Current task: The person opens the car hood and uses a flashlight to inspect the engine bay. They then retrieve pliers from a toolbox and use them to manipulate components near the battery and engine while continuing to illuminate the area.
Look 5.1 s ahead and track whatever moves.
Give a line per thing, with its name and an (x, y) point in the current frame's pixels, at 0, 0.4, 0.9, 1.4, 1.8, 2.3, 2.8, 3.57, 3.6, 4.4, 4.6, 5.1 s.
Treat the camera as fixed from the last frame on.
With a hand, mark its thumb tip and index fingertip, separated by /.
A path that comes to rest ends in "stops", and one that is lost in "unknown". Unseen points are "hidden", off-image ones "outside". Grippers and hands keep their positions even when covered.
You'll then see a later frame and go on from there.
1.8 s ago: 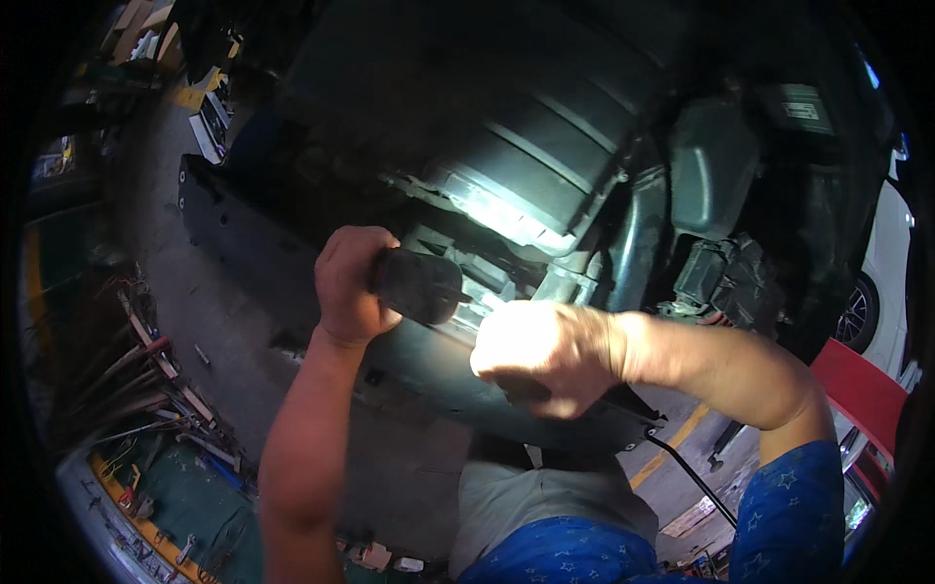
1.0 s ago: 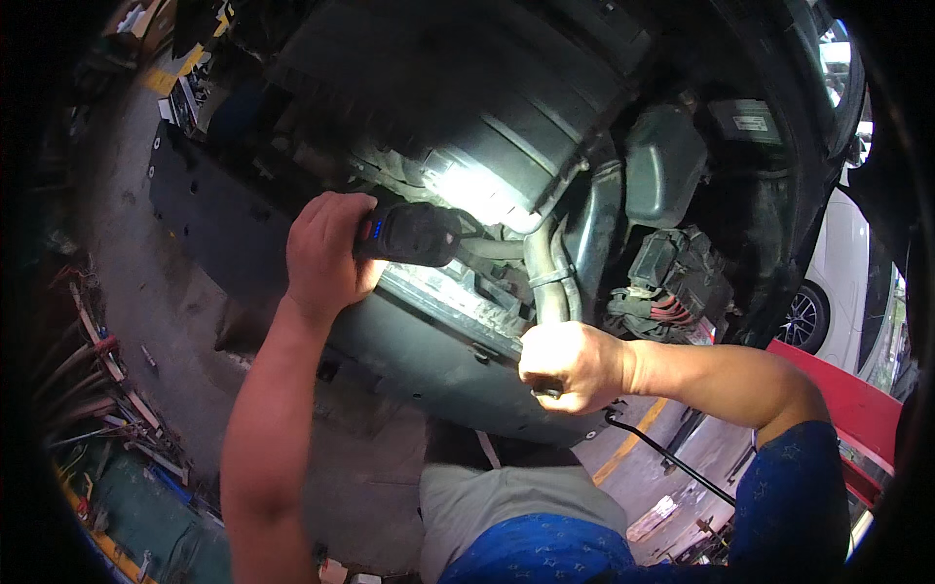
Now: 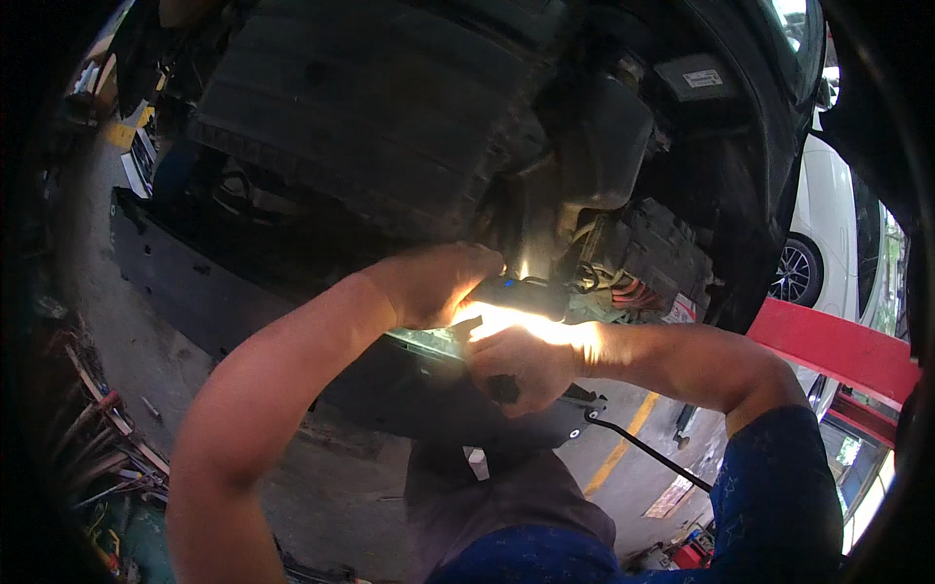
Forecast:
black handheld flashlight: (504, 293) (498, 287) (519, 276) (457, 266) (460, 263) (445, 252) (439, 249) (441, 249) (440, 250) (411, 230) (436, 236) (452, 323)
rubber radiator hose: (504, 383) (494, 330) (515, 328) (504, 322) (486, 320) (493, 295) (470, 294) (488, 305) (487, 306) (489, 334) (524, 349) (524, 349)
left hand: (474, 308)/(494, 278) (471, 303)/(495, 271) (494, 295)/(497, 270) (421, 279)/(427, 249) (424, 279)/(427, 249) (418, 269)/(413, 245) (406, 266)/(409, 239) (409, 270)/(416, 232) (408, 269)/(415, 231) (395, 256)/(394, 222) (412, 254)/(413, 224) (421, 311)/(440, 294)
right hand: (499, 412)/(490, 388) (529, 414)/(509, 386) (500, 377)/(527, 363) (501, 363)/(509, 366) (484, 346)/(485, 342) (473, 337)/(489, 332) (436, 318)/(446, 308) (452, 346)/(456, 339) (451, 345)/(455, 339) (469, 383)/(478, 370) (575, 493)/(575, 485) (533, 359)/(520, 357)

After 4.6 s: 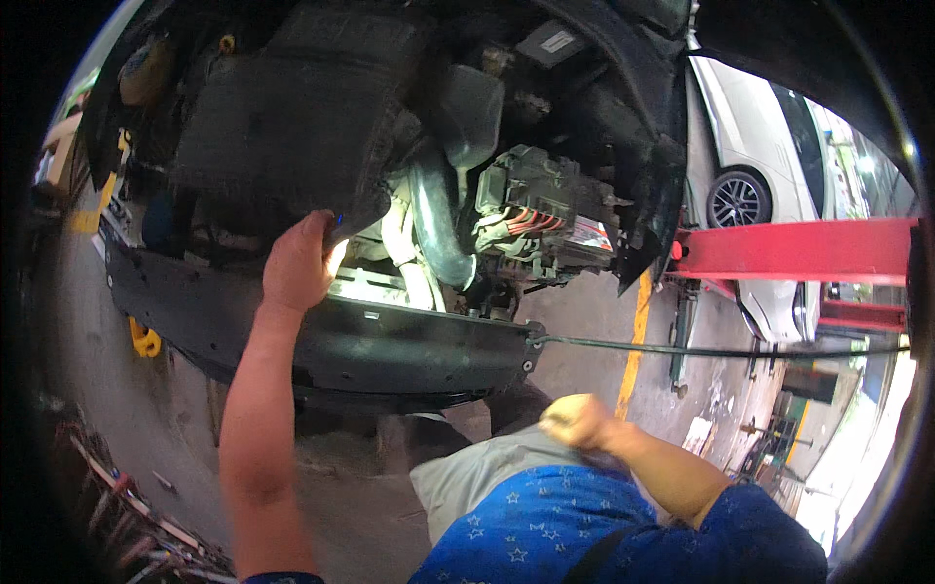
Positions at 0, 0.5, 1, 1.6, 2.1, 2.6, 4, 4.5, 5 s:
black handheld flashlight: (348, 222) (379, 290) (403, 332) (413, 335) (377, 299) (373, 283) (301, 292) (307, 283) (303, 284)
rubber radiator hose: (415, 277) (415, 277) hidden hidden (433, 290) (433, 294) (454, 291) (471, 278) (469, 261)
left hand: (333, 240)/(329, 217) (353, 287)/(363, 267) (377, 325)/(392, 307) (388, 313)/(389, 312) (356, 285)/(380, 264) (357, 272)/(389, 251) (300, 303)/(307, 274) (295, 295)/(302, 261) (294, 292)/(297, 265)
right hand: (544, 427)/(544, 422) (464, 314)/(455, 319) (425, 329)/(414, 327) (424, 323)/(402, 304) (410, 341)/(395, 319) (413, 346)/(402, 307) (451, 324)/(454, 324) (475, 307)/(481, 310) (478, 297)/(484, 311)

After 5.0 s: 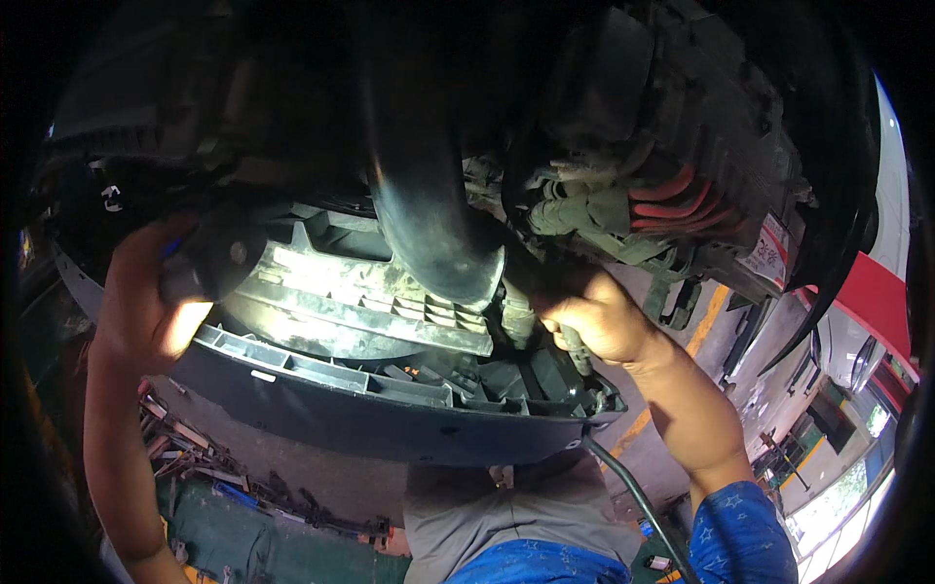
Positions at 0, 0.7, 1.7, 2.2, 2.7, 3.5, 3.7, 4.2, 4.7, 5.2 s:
black handheld flashlight: (207, 260) (205, 242) (197, 268) (199, 244) (224, 250) (225, 249) (229, 256) (208, 264) (211, 263) (214, 238)
left hand: (194, 276)/(193, 229) (205, 266)/(207, 213) (190, 273)/(191, 232) (195, 265)/(193, 227) (215, 273)/(220, 208) (215, 277)/(217, 206) (215, 289)/(213, 219) (204, 273)/(206, 217) (197, 282)/(193, 216) (214, 273)/(207, 202)
right hand: (538, 297)/(544, 321) (520, 342)/(522, 281) (528, 293)/(525, 258) (520, 283)/(519, 247) (504, 272)/(512, 254) (519, 272)/(538, 256) (518, 268)/(514, 252) (503, 259)/(508, 252) (525, 282)/(534, 278) (508, 287)/(505, 308)

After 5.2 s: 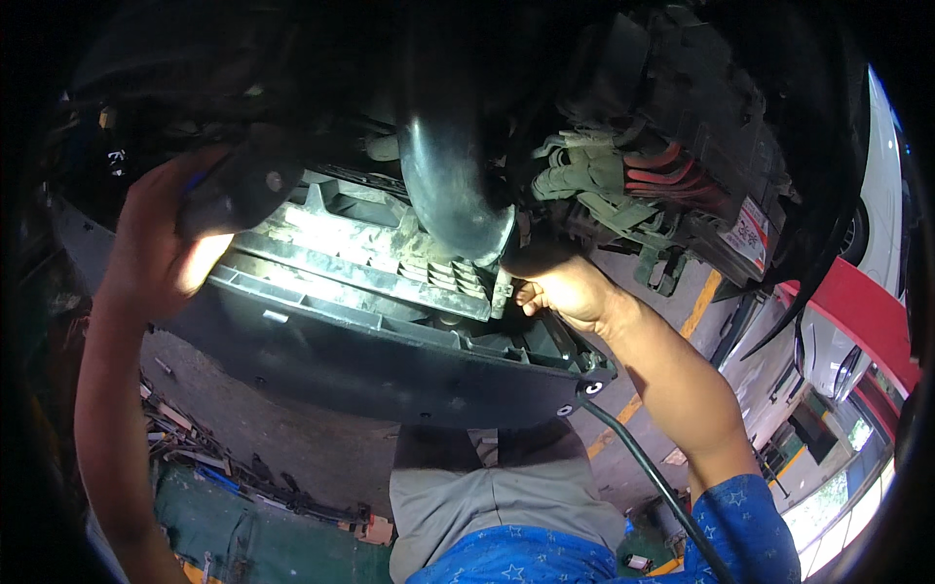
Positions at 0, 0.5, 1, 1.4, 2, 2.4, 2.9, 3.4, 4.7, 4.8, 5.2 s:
black handheld flashlight: (231, 190) (240, 189) (237, 197) (247, 192) (242, 194) (242, 187) (227, 183) (221, 184) (222, 201) (207, 204) (213, 211)
rubber radiator hose: (523, 255) (529, 256) (510, 252) (506, 251) (502, 236) (506, 250) (508, 260) (514, 261) (510, 242) (510, 248) (505, 259)
left hand: (226, 224)/(227, 155) (228, 216)/(242, 144) (229, 221)/(236, 152) (231, 217)/(238, 146) (235, 226)/(234, 157) (229, 217)/(239, 148) (218, 210)/(223, 149) (215, 211)/(211, 153) (213, 223)/(210, 169) (197, 219)/(195, 171) (197, 227)/(202, 163)
right hand: (504, 261)/(500, 281) (490, 261)/(471, 242) (516, 266)/(507, 249) (511, 260)/(499, 231) (450, 231)/(453, 202) (466, 255)/(456, 233) (510, 250)/(514, 226) (494, 231)/(488, 222) (488, 230)/(487, 210) (492, 243)/(485, 225) (491, 250)/(486, 242)

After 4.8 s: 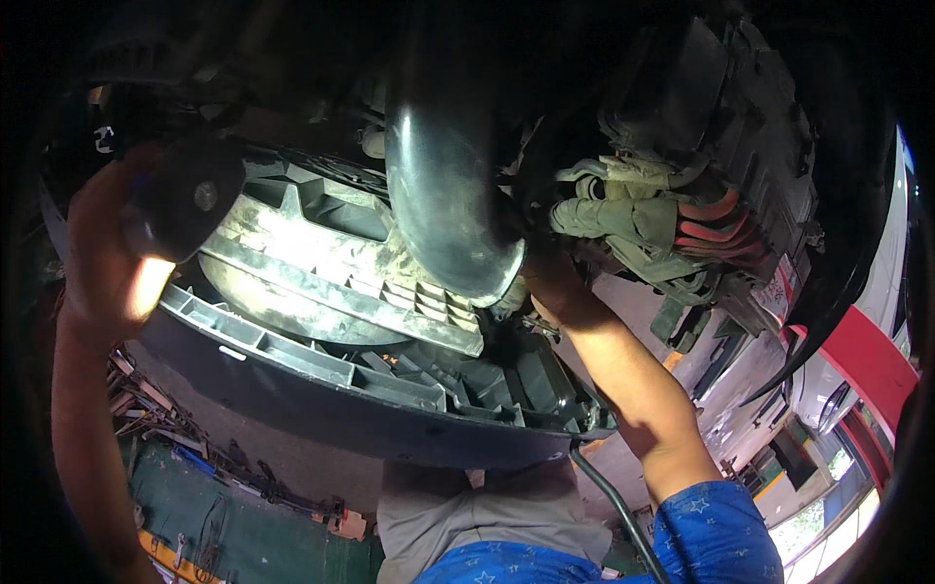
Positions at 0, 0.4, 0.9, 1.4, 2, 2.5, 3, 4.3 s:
black handheld flashlight: (178, 201) (184, 210) (196, 212) (219, 176) (387, 541) (354, 572) (279, 558) (136, 497)
rubber radiator hose: (514, 289) (507, 296) (507, 295) (499, 320) hidden hidden hidden hidden
left hand: (167, 218)/(168, 163) (167, 226)/(174, 155) (175, 233)/(176, 166) (193, 211)/(200, 133) (418, 545)/(406, 531) outside/(364, 563) (287, 564)/(285, 556) (138, 503)/(137, 494)
right hand: (492, 260)/(486, 239) (490, 267)/(485, 257) (525, 274)/(507, 267) (604, 404)/(592, 405) (593, 508)/(582, 509) (590, 455)/(594, 450) (439, 488)/(449, 482) (104, 397)/(106, 386)

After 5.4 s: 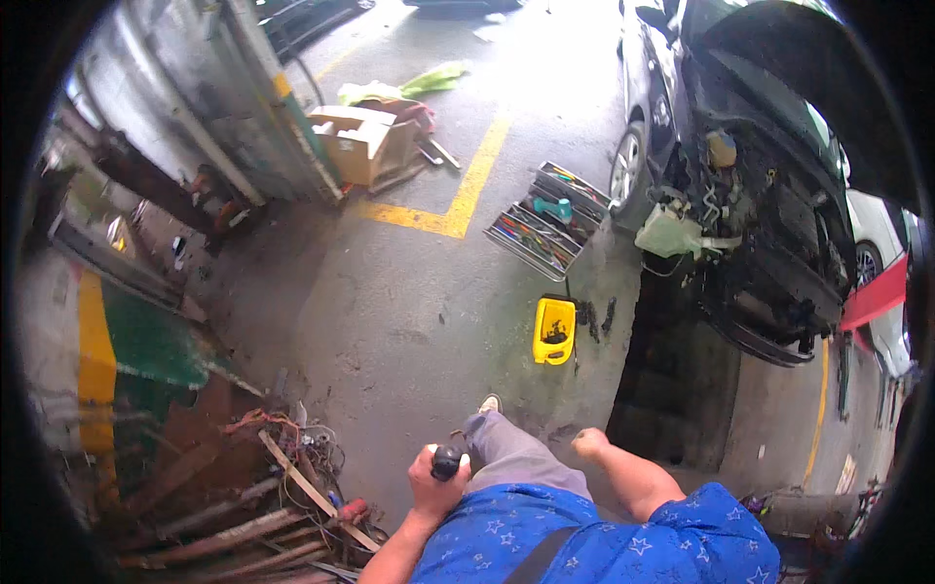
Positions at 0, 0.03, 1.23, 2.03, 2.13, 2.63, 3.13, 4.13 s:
black handheld flashlight: (446, 463) (438, 445) (511, 240) (499, 258) (497, 258) (480, 257) (477, 255) (490, 262)
left hand: (469, 469)/(451, 464) (461, 449)/(444, 443) (522, 247)/(514, 243) (512, 267)/(504, 260) (510, 268)/(504, 260) (495, 270)/(491, 264) (493, 267)/(488, 262) (505, 270)/(496, 263)
right hand: (573, 448)/(574, 448) (570, 439)/(571, 440) (584, 264)/(582, 268) (566, 279)/(566, 285) (563, 275)/(564, 280) (563, 254)/(555, 260) (539, 255)/(537, 259) (533, 244)/(541, 243)

